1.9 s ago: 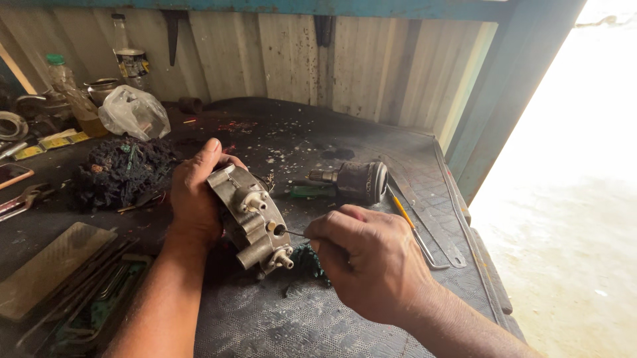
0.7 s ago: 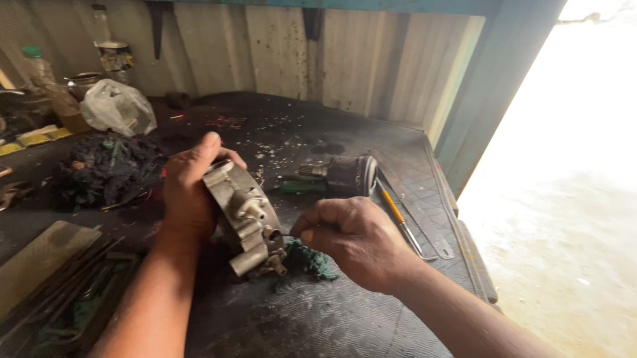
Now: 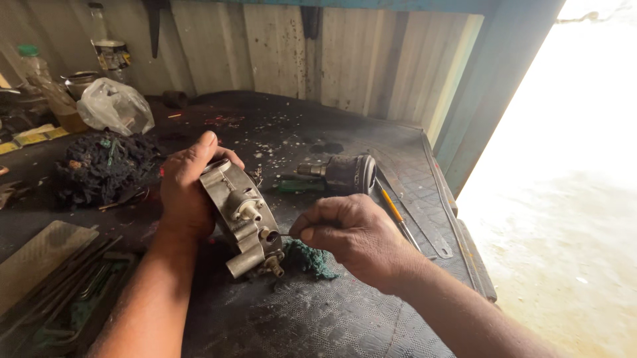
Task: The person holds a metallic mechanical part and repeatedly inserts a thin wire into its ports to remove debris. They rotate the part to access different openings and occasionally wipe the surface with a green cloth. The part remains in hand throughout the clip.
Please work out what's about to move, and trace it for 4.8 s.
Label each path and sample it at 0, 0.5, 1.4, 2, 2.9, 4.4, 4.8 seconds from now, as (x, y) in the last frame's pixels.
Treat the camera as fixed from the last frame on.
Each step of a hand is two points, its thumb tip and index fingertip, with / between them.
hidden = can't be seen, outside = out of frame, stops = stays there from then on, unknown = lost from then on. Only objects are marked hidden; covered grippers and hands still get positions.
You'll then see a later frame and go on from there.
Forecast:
round metal housing with ports: (242, 217) (242, 217) (247, 214) (248, 212) (258, 211) stops
thin wire pick: (283, 235) (284, 236) (290, 229) (291, 230) (298, 231) (296, 228) (301, 231)
left hand: (210, 136)/(235, 162) (206, 134)/(234, 162) (208, 135)/(235, 160) (208, 133)/(235, 159) (220, 130)/(243, 158) (216, 127)/(241, 151) (224, 127)/(249, 153)
right hand: (304, 236)/(295, 232) (301, 239)/(295, 236) (308, 235)/(301, 228) (306, 235)/(300, 229) (318, 234)/(311, 227) (313, 226)/(307, 222) (322, 230)/(314, 225)

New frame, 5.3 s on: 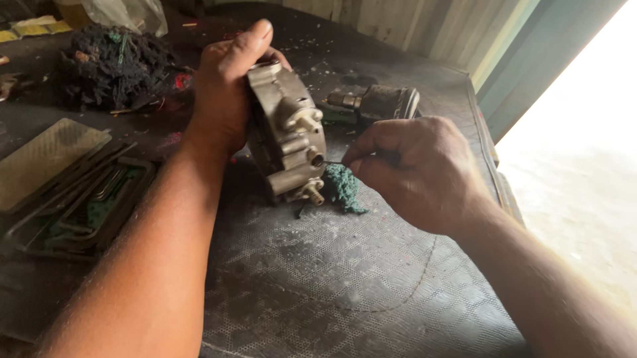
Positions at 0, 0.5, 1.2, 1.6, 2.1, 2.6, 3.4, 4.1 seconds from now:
thin wire pick: (334, 162) (332, 160) (328, 161) (327, 155) (329, 155) (334, 159) (341, 149) (343, 148)
left hand: (258, 32)/(280, 71) (256, 29)/(277, 67) (252, 33)/(274, 71) (248, 32)/(266, 65) (253, 34)/(272, 67) stops
right hand: (357, 166)/(348, 160) (351, 166)/(345, 160) (347, 168)/(341, 160) (343, 162)/(332, 157) (348, 162)/(337, 156) (349, 164)/(342, 158) (355, 154)/(344, 151) (353, 152)/(345, 151)

